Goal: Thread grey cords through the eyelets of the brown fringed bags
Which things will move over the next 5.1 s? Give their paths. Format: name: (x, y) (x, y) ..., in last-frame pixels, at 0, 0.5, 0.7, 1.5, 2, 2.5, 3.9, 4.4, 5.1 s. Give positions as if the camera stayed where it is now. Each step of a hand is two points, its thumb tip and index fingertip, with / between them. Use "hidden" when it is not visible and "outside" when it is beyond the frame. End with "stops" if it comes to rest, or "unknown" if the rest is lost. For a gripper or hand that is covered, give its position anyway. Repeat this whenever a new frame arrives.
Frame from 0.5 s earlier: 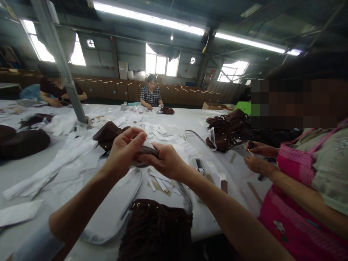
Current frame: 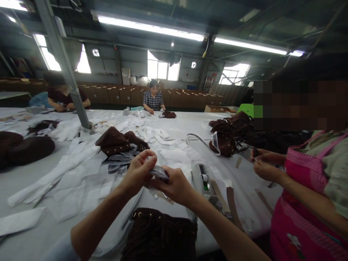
long grey plastic-wrapped strap: (158, 174) (166, 184) (162, 183) (167, 206) (170, 205) (164, 209) (159, 221) (157, 219) (149, 211)
left hand: (157, 158)/(155, 159) (168, 171)/(165, 171) (157, 163)/(157, 167) (173, 190)/(173, 190) (176, 187)/(171, 188) (170, 191)/(166, 192) (155, 213)/(155, 225) (152, 210)/(153, 221) (148, 201)/(146, 212)
right hand: (152, 181)/(156, 177) (159, 189)/(161, 186) (163, 188)/(164, 187) (166, 208)/(169, 203) (186, 195)/(177, 207) (189, 204)/(181, 201) (159, 223)/(164, 222) (159, 222)/(164, 221) (160, 176)/(161, 174)

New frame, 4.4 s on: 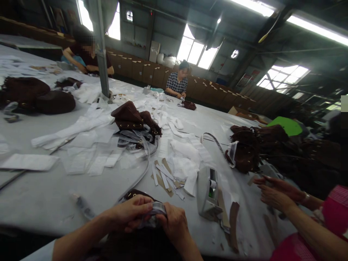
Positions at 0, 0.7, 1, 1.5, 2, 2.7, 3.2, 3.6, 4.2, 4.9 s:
long grey plastic-wrapped strap: (156, 211) (150, 200) (151, 199) (153, 202) (154, 200) (161, 202) (160, 218) (164, 224) (161, 225) (154, 232)
brown and white paper strip: hidden (167, 171) (167, 171) (172, 171) (174, 168) (165, 221) (153, 254) (156, 235) (153, 216) (155, 215)
left hand: (155, 203)/(152, 213) (151, 190)/(146, 199) (151, 189)/(147, 198) (152, 191)/(149, 201) (153, 190)/(149, 200) (159, 194)/(154, 204) (156, 216)/(153, 193) (157, 226)/(159, 214) (155, 227)/(157, 222) (152, 233)/(157, 231)
right hand: (158, 214)/(161, 213) (166, 165)/(167, 164) (168, 165)/(167, 165) (175, 160)/(175, 160) (175, 155)/(174, 159) (166, 217)/(164, 226) (154, 232)/(152, 218) (156, 229)/(153, 222) (155, 228)/(150, 230) (163, 229)/(158, 227)

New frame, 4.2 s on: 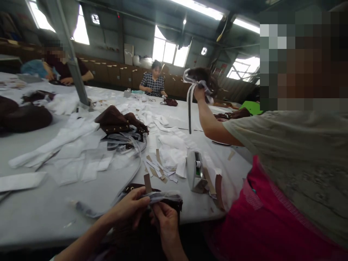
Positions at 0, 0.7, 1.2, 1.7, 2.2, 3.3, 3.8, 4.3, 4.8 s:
long grey plastic-wrapped strap: (158, 197) (152, 204) (154, 208) (163, 213) (153, 204) (160, 194) stops
brown and white paper strip: (150, 194) (151, 192) (155, 197) (158, 204) (150, 200) (157, 189) stops
piece of clear tape: hidden hidden hidden hidden hidden hidden hidden (207, 184) (198, 193)
left hand: (152, 198)/(154, 198) (151, 205)/(155, 204) (152, 209)/(155, 212) (151, 214)/(154, 219) (153, 202)/(150, 206) (158, 185)/(155, 193) (158, 190)/(155, 197) (158, 189)/(155, 197) (161, 189)/(157, 196)
right hand: (153, 201)/(149, 206) (159, 200)/(155, 200) (154, 199)/(158, 202) (157, 206)/(157, 208) (158, 195)/(155, 204) (179, 219)/(173, 213) (208, 175)/(202, 181) (207, 179)/(203, 186) (197, 191)/(197, 198)

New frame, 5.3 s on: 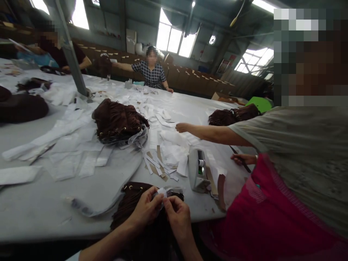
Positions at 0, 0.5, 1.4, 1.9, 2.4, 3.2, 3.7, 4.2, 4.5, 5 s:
long grey plastic-wrapped strap: (164, 195) (163, 196) (160, 198) (148, 203) (155, 172) (153, 177) stops
short grey plastic-wrapped strap: (95, 213) (95, 213) (95, 213) (95, 213) (95, 213) (155, 166) (146, 175) (149, 165) (147, 167) (146, 168)
left hand: (164, 192)/(160, 197) (162, 186)/(158, 194) (162, 189)/(159, 195) (155, 191)/(154, 186) (81, 206)/(88, 214) (151, 168)/(157, 165) (138, 182)/(139, 184) (149, 163)/(143, 170) (148, 169)/(142, 174) (144, 170)/(140, 174)
right hand: (164, 197)/(164, 204) (162, 195)/(161, 202) (162, 195)/(163, 186) (155, 193)/(146, 186) (161, 168)/(159, 161) (163, 158)/(166, 153) (158, 168)/(159, 164) (157, 172)/(158, 157) (157, 168)/(153, 164) (152, 167)/(153, 166)

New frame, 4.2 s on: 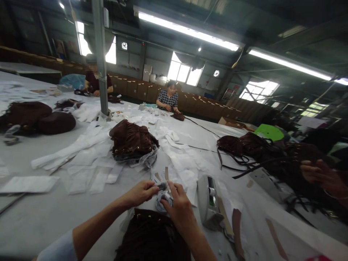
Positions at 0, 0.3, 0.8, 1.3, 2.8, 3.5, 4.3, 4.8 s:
short grey plastic-wrapped strap: (162, 188) (159, 190) (157, 191) (157, 193) (157, 195) (156, 200) stops
left hand: (160, 186)/(153, 193) (159, 192)/(152, 198) (154, 193)/(149, 197) (153, 194)/(150, 201) (157, 193)/(153, 196) (155, 195)/(153, 205) (158, 199)/(156, 209) (158, 199)/(154, 206)
right hand: (166, 197)/(168, 180) (165, 193)/(161, 187) (161, 190)/(161, 189) (154, 195)/(156, 195) unknown

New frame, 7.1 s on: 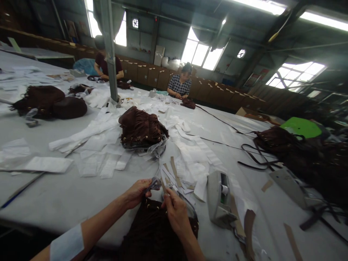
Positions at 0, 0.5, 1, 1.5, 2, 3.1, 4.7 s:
short grey plastic-wrapped strap: (155, 184) (157, 188) (160, 193) (164, 202) (164, 208) (162, 201) (162, 200)
brown and white paper strip: (164, 187) (162, 196) (159, 204) (165, 209) (164, 207) (162, 204) (159, 202)
left hand: (154, 181)/(158, 186) (156, 185)/(158, 191) (158, 190)/(154, 195) (161, 202)/(156, 201) (160, 213)/(155, 208) (158, 202)/(160, 201) (161, 218)/(160, 214)
right hand: (167, 193)/(163, 192) (165, 198)/(162, 203) (162, 197)/(160, 202) (167, 202)/(163, 205) (163, 206)/(167, 200) (164, 209)/(162, 208) (162, 202)/(164, 202)

